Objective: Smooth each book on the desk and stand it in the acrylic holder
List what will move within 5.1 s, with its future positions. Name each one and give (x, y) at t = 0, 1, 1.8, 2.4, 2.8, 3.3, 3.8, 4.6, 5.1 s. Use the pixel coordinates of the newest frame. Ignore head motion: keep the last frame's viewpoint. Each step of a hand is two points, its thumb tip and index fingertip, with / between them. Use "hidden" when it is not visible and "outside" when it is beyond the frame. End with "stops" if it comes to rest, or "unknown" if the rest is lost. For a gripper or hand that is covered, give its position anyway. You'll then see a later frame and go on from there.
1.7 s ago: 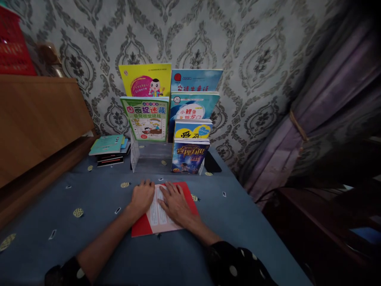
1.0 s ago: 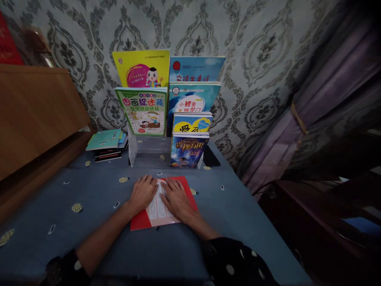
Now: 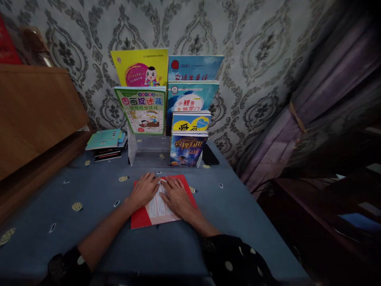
red picture book: (163, 202) (162, 203) (161, 205) (162, 213) (163, 213) (164, 219) (162, 220) (164, 217) (165, 212)
right hand: (161, 193)/(160, 181) (169, 190)/(167, 181) (172, 188)/(171, 182) (169, 191)/(165, 182) (169, 188)/(168, 181) (164, 187)/(157, 171) (169, 192)/(166, 182) (171, 193)/(168, 183) (168, 187)/(167, 179)

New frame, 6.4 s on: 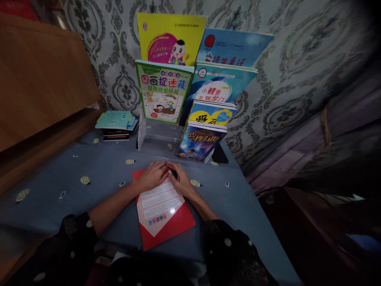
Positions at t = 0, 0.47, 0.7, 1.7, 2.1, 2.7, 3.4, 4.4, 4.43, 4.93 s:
red picture book: (161, 202) (160, 203) (160, 203) (157, 201) (158, 204) (159, 194) stops
left hand: (168, 173)/(169, 170) (167, 173)/(170, 166) (169, 175)/(171, 169) (143, 242)/(169, 225) (129, 242)/(158, 229) (142, 149)/(139, 157) (161, 179)/(159, 166) (174, 255)/(188, 230) (174, 248)/(186, 225) (152, 178)/(152, 166)
right hand: (170, 174)/(164, 162) (174, 216)/(172, 187) (177, 226)/(177, 192) (177, 220)/(173, 199) (182, 217)/(175, 205) (184, 198)/(185, 204) (174, 208)/(169, 196) (183, 202)/(177, 194) (183, 202)/(176, 194) (175, 205)/(170, 192)

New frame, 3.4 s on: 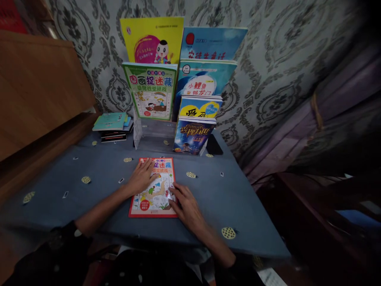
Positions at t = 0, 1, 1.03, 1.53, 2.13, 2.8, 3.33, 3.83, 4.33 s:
red picture book: (155, 187) (154, 184) (155, 184) (156, 188) (157, 185) (155, 114) (147, 85) (152, 90) (155, 93)
left hand: (158, 174)/(156, 162) (172, 240)/(184, 218) (171, 234)/(183, 213) (149, 173)/(149, 163) (142, 177)/(145, 163) (130, 116)/(135, 109) (130, 86)/(131, 77) (134, 92)/(134, 86) unknown
right hand: (172, 199)/(166, 189) (179, 193)/(173, 186) (179, 193)/(172, 185) (172, 196)/(167, 185) (171, 187)/(170, 179) (176, 127)/(173, 129) (170, 93)/(166, 92) (172, 95)/(168, 92) (177, 89)/(172, 80)

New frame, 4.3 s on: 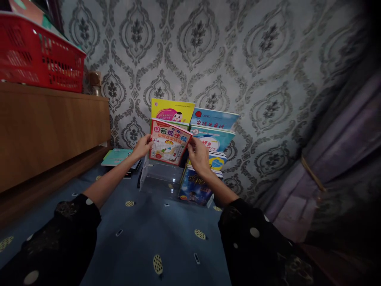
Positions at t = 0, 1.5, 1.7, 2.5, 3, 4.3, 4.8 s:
right hand: (188, 144)/(184, 137) (175, 145)/(181, 135) (175, 142)/(179, 134) (173, 147)/(180, 138) (170, 148)/(175, 144) (152, 203)/(148, 201) (144, 224)/(141, 226)

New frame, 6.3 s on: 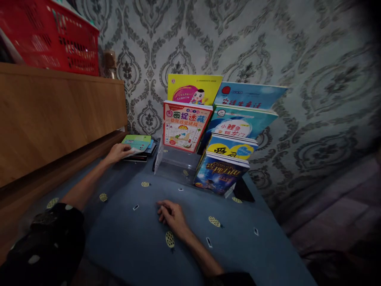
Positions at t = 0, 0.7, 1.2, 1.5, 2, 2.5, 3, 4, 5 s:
teal paperback book: (129, 149) (134, 160) (135, 161) (130, 170) (126, 188) (144, 207) (173, 226) (171, 229) (171, 229)
left hand: (134, 150)/(129, 153) (139, 149)/(139, 144) (140, 149)/(139, 145) (137, 158)/(136, 155) (133, 172)/(132, 166) (150, 188)/(149, 181) (176, 199)/(176, 191) (170, 195)/(169, 191) (175, 197)/(175, 192)
right hand: (159, 206)/(154, 205) (158, 205)/(155, 206) (159, 205)/(155, 204) (159, 205)/(155, 205) (160, 208)/(154, 206) (177, 209)/(171, 201) (189, 206)/(185, 197) stops

